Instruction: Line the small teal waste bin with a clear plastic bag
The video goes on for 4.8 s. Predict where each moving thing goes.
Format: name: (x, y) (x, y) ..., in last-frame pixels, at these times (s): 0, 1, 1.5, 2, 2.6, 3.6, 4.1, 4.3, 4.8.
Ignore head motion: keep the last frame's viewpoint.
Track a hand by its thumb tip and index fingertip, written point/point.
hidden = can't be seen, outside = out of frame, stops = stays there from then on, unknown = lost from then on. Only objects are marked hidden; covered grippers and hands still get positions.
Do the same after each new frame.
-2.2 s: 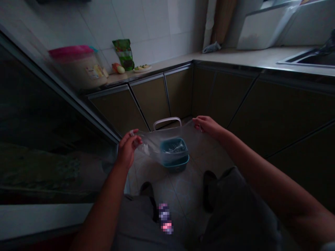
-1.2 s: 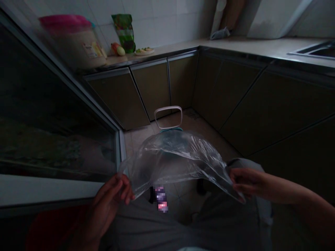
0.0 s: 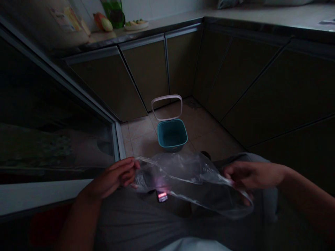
clear plastic bag: (186, 180) (173, 165) (173, 163) stops
white hinged bin rim: (167, 108) (167, 108) (167, 108) (167, 108) (166, 109) (171, 131) stops
left hand: (136, 162)/(140, 169) (151, 144)/(151, 144) (151, 138)/(149, 136) (146, 134)/(146, 130) (143, 135)/(144, 130) (161, 143)/(158, 147) (164, 129)/(155, 128) unknown
right hand: (231, 189)/(233, 186) (197, 137)/(201, 139) (197, 134)/(200, 134) (195, 130)/(199, 132) (181, 104)/(181, 98) (187, 143)/(190, 144) (178, 131)/(187, 137) (191, 115)/(201, 124) (193, 92)/(188, 107)

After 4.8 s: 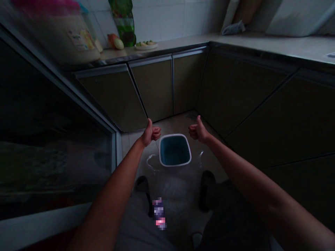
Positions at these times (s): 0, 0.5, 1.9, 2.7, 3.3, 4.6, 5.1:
clear plastic bag: (175, 183) (175, 183) (175, 183) (175, 183) (174, 181) hidden (186, 185)
white hinged bin rim: (175, 150) (175, 150) (172, 134) (172, 121) stops
left hand: (149, 113)/(154, 129) (159, 122)/(153, 129) (156, 158)/(155, 160) (155, 157)/(157, 157) (151, 168)/(148, 168) unknown
right hand: (200, 112)/(195, 126) (183, 130)/(189, 137) (180, 130)/(182, 132) (188, 121)/(189, 116) (198, 161)/(204, 165) unknown

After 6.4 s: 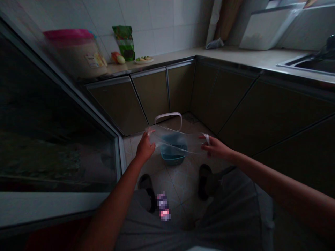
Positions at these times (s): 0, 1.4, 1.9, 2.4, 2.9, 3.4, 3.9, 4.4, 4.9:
clear plastic bag: (177, 144) (166, 137) (170, 140) (174, 143) (172, 145) (172, 145) (173, 146) (173, 149) (173, 149)
left hand: (154, 143)/(155, 132) (153, 136)/(153, 135) (156, 137)/(158, 137) (167, 147)/(170, 147) (161, 150)/(162, 149) (160, 154)/(160, 152) (161, 153)/(162, 152) (158, 160)/(160, 161) (158, 160)/(160, 162)

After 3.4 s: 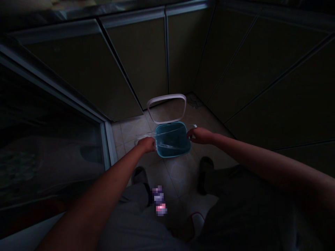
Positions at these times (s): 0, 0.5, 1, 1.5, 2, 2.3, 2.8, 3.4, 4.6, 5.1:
left hand: (154, 150)/(154, 147) (155, 150)/(157, 148) (152, 158)/(155, 159) (152, 157)/(154, 158) (153, 155)/(154, 156) (154, 142)/(150, 147) (153, 137)/(153, 137) (151, 128)/(150, 130) (157, 124)/(156, 125) (158, 125)/(157, 126)
right hand: (193, 138)/(188, 137) (201, 144)/(197, 145) (205, 151)/(204, 149) (202, 153)/(201, 150) (196, 145)/(195, 143) (191, 138)/(191, 139) (191, 133)/(190, 129) (189, 128)/(189, 130) unknown

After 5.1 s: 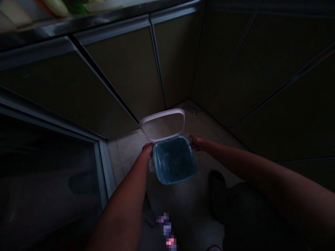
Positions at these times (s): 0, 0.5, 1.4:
white hinged bin rim: (163, 125) (163, 125) (176, 163)

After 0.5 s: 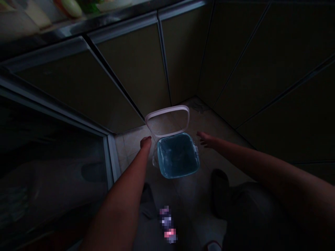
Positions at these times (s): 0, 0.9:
white hinged bin rim: (167, 121) (178, 158)
right hand: (197, 133)/(197, 137) (198, 161)/(194, 149)

